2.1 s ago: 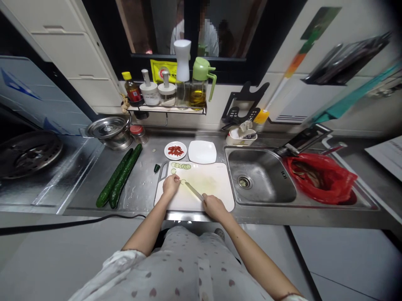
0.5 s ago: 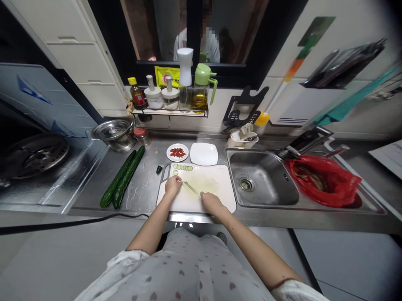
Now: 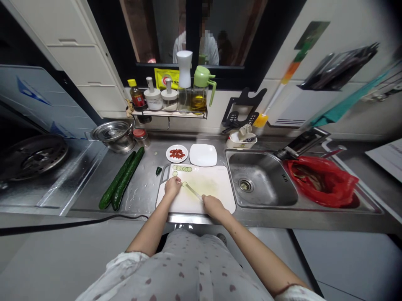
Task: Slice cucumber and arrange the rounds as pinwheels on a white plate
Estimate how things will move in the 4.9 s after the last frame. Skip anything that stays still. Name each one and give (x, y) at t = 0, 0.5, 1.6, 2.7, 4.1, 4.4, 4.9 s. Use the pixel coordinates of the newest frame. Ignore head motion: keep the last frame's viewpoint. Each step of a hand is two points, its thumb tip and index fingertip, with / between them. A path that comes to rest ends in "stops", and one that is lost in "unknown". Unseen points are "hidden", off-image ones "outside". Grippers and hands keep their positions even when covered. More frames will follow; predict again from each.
pale green kitchen knife: (196, 193) (194, 191) (203, 189) stops
left hand: (180, 184)/(180, 182) (181, 184)/(180, 182) (182, 184)/(181, 182) (182, 184)/(183, 184) (181, 173)/(183, 171) (189, 170)/(189, 166) (189, 169)/(190, 167)
right hand: (208, 203)/(204, 202) (205, 199)/(201, 198) (212, 199)/(211, 198) stops

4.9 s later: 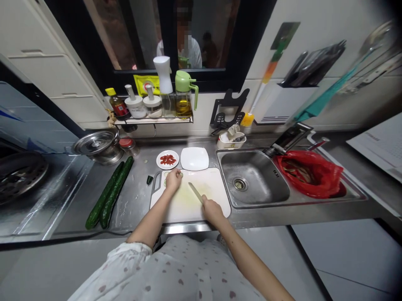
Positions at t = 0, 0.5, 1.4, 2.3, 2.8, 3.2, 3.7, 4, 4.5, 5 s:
pale green kitchen knife: (197, 194) (197, 193) (192, 199) (190, 199) (188, 196) stops
thin cucumber slice: (181, 175) (180, 188) stops
left hand: (181, 175)/(181, 173) (180, 188)/(177, 189) (177, 191)/(178, 187) stops
right hand: (207, 206)/(203, 201) (206, 205)/(203, 201) (204, 209)/(200, 206) (201, 212)/(196, 206) (198, 208)/(194, 203) (197, 207)/(193, 202) (197, 206)/(192, 202) (197, 206)/(192, 202) (198, 200)/(193, 199) (199, 201)/(194, 199)

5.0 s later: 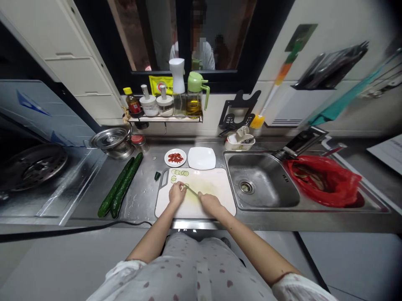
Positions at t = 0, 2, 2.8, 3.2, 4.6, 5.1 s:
pale green kitchen knife: (194, 192) (206, 190) (205, 190) (205, 190) (199, 197) (198, 196)
thin cucumber slice: (187, 186) (173, 182) hidden hidden (173, 181) (173, 181)
thin cucumber slice: (187, 173) (187, 173) (187, 173) (187, 172) (188, 188) (188, 188)
left hand: (184, 188)/(184, 186) (170, 183)/(171, 181) (182, 177)/(183, 175) (186, 172)/(188, 172) (183, 186)/(186, 186) (183, 186)/(186, 186)
right hand: (205, 199)/(200, 197) (213, 200)/(212, 197) (213, 201)/(211, 198) (213, 202)/(211, 199) (210, 208)/(207, 204) (209, 208)/(206, 205)

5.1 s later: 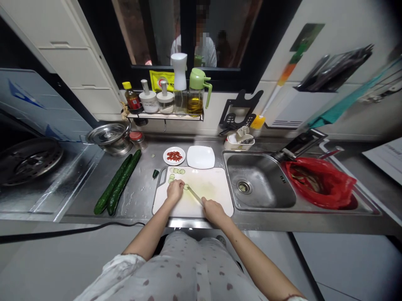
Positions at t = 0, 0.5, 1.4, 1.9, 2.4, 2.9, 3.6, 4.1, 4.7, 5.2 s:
pale green kitchen knife: (196, 196) (195, 195) (194, 194) (195, 195) (194, 194) (196, 196) (193, 193) (197, 197) (208, 189) (208, 189)
left hand: (181, 185)/(184, 185) (181, 185)/(184, 185) (182, 185)/(184, 184) (182, 185)/(185, 184) (182, 185)/(184, 184) (182, 185)/(185, 184) (182, 185)/(185, 184) (184, 186)/(185, 184) (186, 186)/(186, 186) (186, 194)/(184, 194)
right hand: (207, 208)/(203, 204) (206, 207)/(202, 203) (205, 205)/(200, 201) (208, 207)/(202, 202) (206, 205)/(201, 200) (209, 209)/(204, 204) (205, 204)/(200, 200) (210, 211)/(205, 205) (215, 200)/(214, 197) (215, 200)/(213, 196)

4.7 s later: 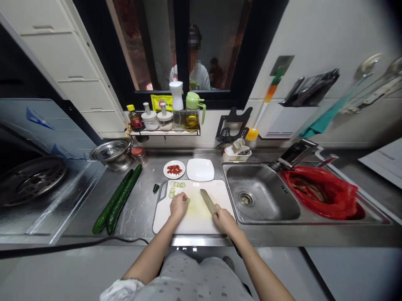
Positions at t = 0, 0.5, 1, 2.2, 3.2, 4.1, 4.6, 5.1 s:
pale green kitchen knife: (209, 202) (208, 202) (208, 202) (208, 202) (207, 203) (207, 202) (205, 204) (198, 211)
thin cucumber slice: (188, 201) (186, 207) (169, 200) hidden hidden (171, 198) stops
thin cucumber slice: (182, 185) (182, 185) (182, 185) (182, 185) (183, 186) (187, 201) stops
left hand: (186, 200)/(186, 200) (186, 208)/(184, 208) (168, 200)/(166, 200) (173, 192)/(174, 192) (180, 187)/(183, 183) (189, 201)/(187, 205) (185, 205)/(184, 202) (185, 203)/(184, 200)
right hand: (216, 214)/(215, 211) (216, 213)/(214, 210) (215, 213)/(214, 210) (215, 214)/(213, 210) (215, 214)/(213, 210) (215, 214)/(212, 209) (213, 216)/(211, 212) (209, 222)/(206, 218)

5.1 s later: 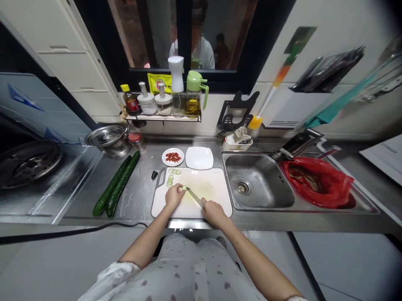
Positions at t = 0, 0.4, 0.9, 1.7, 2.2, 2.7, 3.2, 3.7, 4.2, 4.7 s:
pale green kitchen knife: (196, 197) (194, 197) (194, 196) (192, 195) (193, 196) (192, 194) (195, 198) (193, 195) (195, 198) (205, 199)
right hand: (207, 208)/(203, 204) (206, 210)/(202, 205) (205, 208)/(201, 204) (203, 206)/(199, 202) (205, 209)/(201, 204) (203, 205)/(199, 202) (207, 211)/(202, 206) (204, 207)/(199, 202) (206, 210)/(202, 206) (214, 210)/(212, 207)

